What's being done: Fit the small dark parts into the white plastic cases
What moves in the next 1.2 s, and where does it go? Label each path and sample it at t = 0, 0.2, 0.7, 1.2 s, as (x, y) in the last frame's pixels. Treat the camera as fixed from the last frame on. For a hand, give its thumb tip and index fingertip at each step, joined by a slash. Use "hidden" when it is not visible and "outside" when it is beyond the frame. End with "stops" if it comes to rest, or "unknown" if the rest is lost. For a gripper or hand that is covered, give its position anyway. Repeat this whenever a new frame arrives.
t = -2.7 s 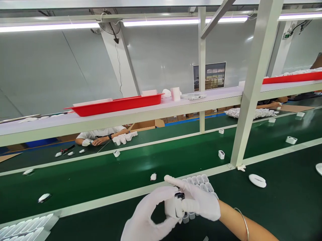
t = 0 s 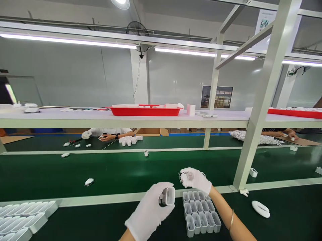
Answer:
white plastic case: (169, 196) (170, 198) (171, 203) (171, 203)
small dark and white part: (185, 179) (185, 193) (184, 203) (183, 202)
left hand: (169, 204)/(172, 188) (169, 204)/(173, 189) (170, 208)/(177, 194) (167, 207)/(175, 193)
right hand: (179, 180)/(179, 173) (184, 205)/(181, 183) (181, 218)/(179, 193) (180, 217)/(177, 194)

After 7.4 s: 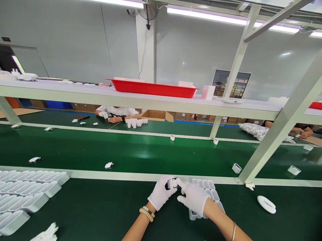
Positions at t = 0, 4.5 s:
left hand: (174, 188)/(175, 178) (184, 187)/(182, 180)

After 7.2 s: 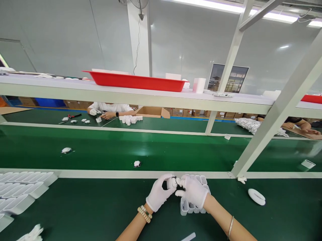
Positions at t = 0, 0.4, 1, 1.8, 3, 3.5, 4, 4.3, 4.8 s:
white plastic case: (170, 183) (171, 185) (194, 199) (206, 209) (207, 171) stops
white plastic case: (184, 206) (184, 206) hidden hidden hidden (170, 189) (167, 196) stops
small dark and white part: (175, 182) (175, 184) (183, 195) (186, 201) hidden hidden hidden hidden hidden
small dark and white part: (137, 163) (137, 163) (137, 163) (137, 163) hidden hidden (181, 199) (180, 199) (178, 200)
left hand: (172, 187)/(172, 176) (173, 188)/(173, 178) (182, 201)/(181, 184) (186, 209)/(186, 191) unknown

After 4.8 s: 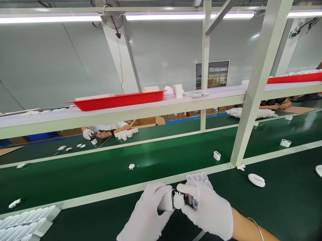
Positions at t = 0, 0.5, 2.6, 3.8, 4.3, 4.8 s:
white plastic case: (167, 201) (169, 205) (196, 167) stops
white plastic case: hidden hidden (181, 185) (174, 189) stops
small dark and white part: (132, 166) (132, 166) (132, 166) hidden (166, 190) (165, 195)
left hand: (167, 205)/(171, 193) (171, 210)/(173, 195) (181, 186)/(180, 191) (176, 197)/(175, 187) (175, 192)/(175, 183) (176, 193)/(175, 184)
right hand: (184, 205)/(176, 195) (177, 221)/(171, 186) outside unknown

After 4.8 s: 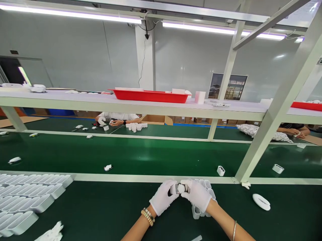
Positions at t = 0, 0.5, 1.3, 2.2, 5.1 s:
white plastic case: (174, 189) (174, 191) (181, 197) (182, 200) (205, 171)
small dark and white part: (181, 188) (180, 190) (180, 195) (179, 199) hidden
left hand: (177, 193)/(177, 185) (178, 195)/(178, 187) (180, 203)/(182, 191) (181, 204)/(182, 191) (179, 196)/(179, 194)
right hand: (184, 194)/(182, 193) (185, 195)/(182, 195) (176, 206)/(173, 186) unknown

